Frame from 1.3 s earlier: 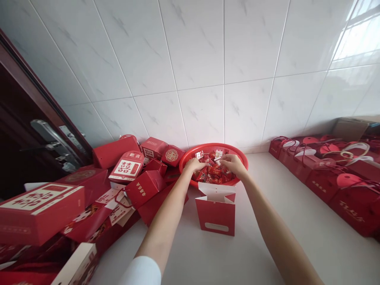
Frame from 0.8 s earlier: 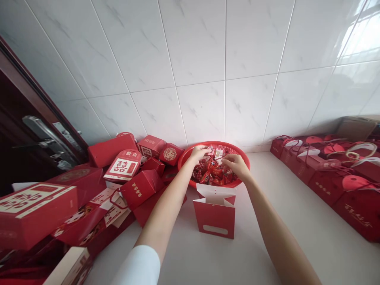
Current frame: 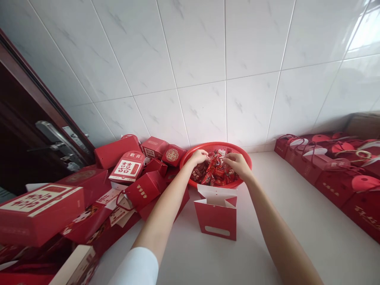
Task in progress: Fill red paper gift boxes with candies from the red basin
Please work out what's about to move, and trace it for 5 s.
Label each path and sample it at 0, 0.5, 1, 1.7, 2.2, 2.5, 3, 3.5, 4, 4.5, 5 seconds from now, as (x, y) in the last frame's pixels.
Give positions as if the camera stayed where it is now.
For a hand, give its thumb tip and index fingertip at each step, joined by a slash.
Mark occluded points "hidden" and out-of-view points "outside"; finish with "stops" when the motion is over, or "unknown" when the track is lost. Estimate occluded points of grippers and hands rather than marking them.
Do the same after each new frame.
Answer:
handful of red wrapped candies: (221, 158) (227, 155) (228, 157) (230, 156) (229, 157) (229, 157) (229, 157) (230, 155) (227, 155) (228, 156) (230, 155)
left hand: (210, 159)/(210, 156) (217, 152)/(217, 145) (212, 152)/(206, 139) (198, 166)/(202, 165) unknown
right hand: (222, 159)/(223, 163) (224, 153)/(227, 153) (226, 155)/(231, 157) (228, 152)/(228, 156) (226, 152)/(226, 156) (225, 152)/(226, 157) (226, 152)/(227, 157) (229, 150)/(231, 156) (224, 152)/(227, 156) stops

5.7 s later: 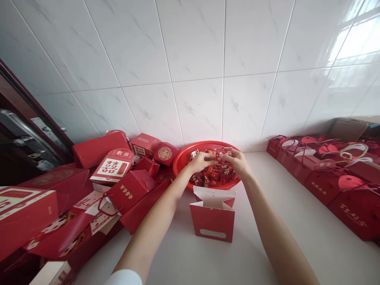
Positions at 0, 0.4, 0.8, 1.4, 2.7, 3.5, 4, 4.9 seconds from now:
handful of red wrapped candies: (226, 155) (232, 153) (232, 152) (233, 152) (230, 153) (230, 152) (231, 153) (238, 151)
left hand: (220, 163)/(219, 164) (207, 169)/(207, 172) (209, 189)/(209, 183) (208, 189)/(209, 187) (212, 157)/(211, 153) (205, 154)/(206, 149) (208, 178)/(210, 175) (222, 158)/(220, 163)
right hand: (218, 154)/(221, 154) (226, 147)/(228, 149) (228, 146)/(230, 148) (230, 146)/(232, 149) (227, 145)/(227, 149) (224, 148)/(227, 150) (226, 147)/(227, 149) (236, 145)/(237, 147)

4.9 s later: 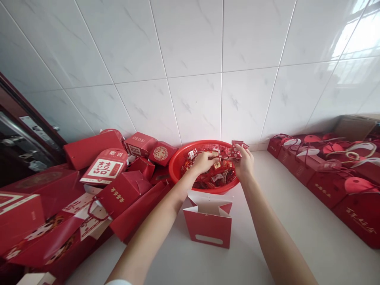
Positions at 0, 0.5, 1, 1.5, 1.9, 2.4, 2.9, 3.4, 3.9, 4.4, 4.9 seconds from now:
red paper gift box with window: (208, 222) (208, 222) (208, 222) (208, 222) (208, 222) (208, 222) (210, 224) (213, 213) stops
handful of red wrapped candies: (236, 151) (230, 153) (229, 151) (229, 152) (229, 151) (214, 152) (220, 178) (219, 187) (219, 188) (220, 184) (215, 182)
left hand: (220, 159)/(218, 163) (213, 147)/(214, 151) (214, 160)/(213, 166) (212, 165)/(215, 163) (209, 150)/(208, 150) (200, 152)/(200, 151) (197, 202)/(204, 203) (205, 203)/(209, 193) (207, 212)/(212, 182) (207, 214)/(211, 187) (207, 213)/(207, 188)
right hand: (235, 144)/(236, 147) (226, 147)/(227, 147) (227, 146)/(229, 149) (228, 145)/(229, 148) (226, 146)/(228, 148) (205, 151)/(208, 150) (218, 182)/(224, 168) (212, 192)/(211, 185) (211, 191)/(213, 188) (211, 189)/(212, 188) (208, 189)/(211, 186)

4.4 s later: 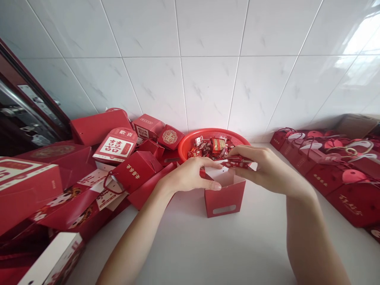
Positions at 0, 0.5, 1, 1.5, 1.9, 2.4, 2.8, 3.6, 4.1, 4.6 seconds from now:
handful of red wrapped candies: (239, 164) (232, 162) (231, 173) (235, 159) (230, 165) (232, 168) (234, 177) hidden hidden hidden
left hand: (224, 189)/(224, 168) (224, 189)/(221, 169) (224, 190)/(226, 169) (226, 190)/(225, 168) (225, 189)/(224, 169) (226, 189)/(223, 167) (226, 189)/(229, 167) (224, 188)/(229, 167) (224, 183)/(228, 171) (214, 176)/(220, 151)
right hand: (231, 167)/(230, 167) (226, 168)/(228, 166) (222, 182)/(223, 182) (226, 164)/(238, 162) (229, 168)/(231, 167) (233, 165)/(232, 170) (228, 178)/(227, 182) (229, 178)/(226, 186) (237, 165)/(231, 159) (231, 175)/(229, 171)

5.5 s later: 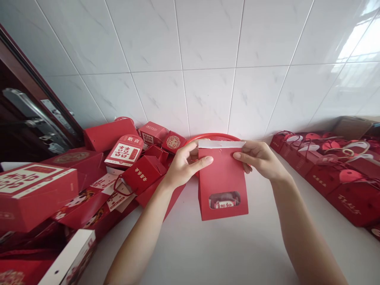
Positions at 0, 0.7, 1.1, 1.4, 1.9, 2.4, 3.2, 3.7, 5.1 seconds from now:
red paper gift box with window: (222, 180) (218, 183) (219, 186) (226, 187) (239, 193) outside outside stops
red paper gift box with window: (157, 194) (157, 194) (157, 194) (157, 194) (157, 194) (157, 194) (157, 194) (157, 194) (212, 193)
left hand: (214, 157)/(212, 145) (211, 156)/(209, 146) (213, 159)/(210, 155) (219, 163)/(217, 150) (227, 163)/(214, 176) (231, 172)/(232, 163) (179, 157)/(185, 153) (175, 162)/(179, 161) (206, 169)/(195, 180)
right hand: (233, 155)/(242, 162) (234, 156)/(226, 156) (233, 153)/(230, 159) (238, 155)/(236, 161) (259, 171)/(253, 177) outside unknown

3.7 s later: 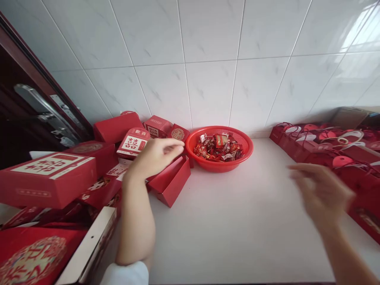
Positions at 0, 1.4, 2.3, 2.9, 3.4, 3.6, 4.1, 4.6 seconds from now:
red paper gift box with window: (170, 180) (216, 177) (217, 185) stops
small bunch of red wrapped candies: hidden hidden hidden hidden (228, 143) (231, 139) (232, 135) (232, 134)
left hand: (184, 149)/(186, 148) (211, 155)/(201, 165) (214, 157)/(211, 167) (224, 154)/(223, 157) (223, 163)/(229, 158) (222, 162)/(230, 161) (220, 142)/(223, 142) (223, 136)/(218, 141)
right hand: (291, 171)/(291, 168) (230, 164)/(226, 170) (232, 167)/(228, 170) (230, 151)/(229, 144) (227, 143)/(228, 142) (231, 138)/(229, 138) (233, 135)/(232, 131) (234, 131)/(235, 130)

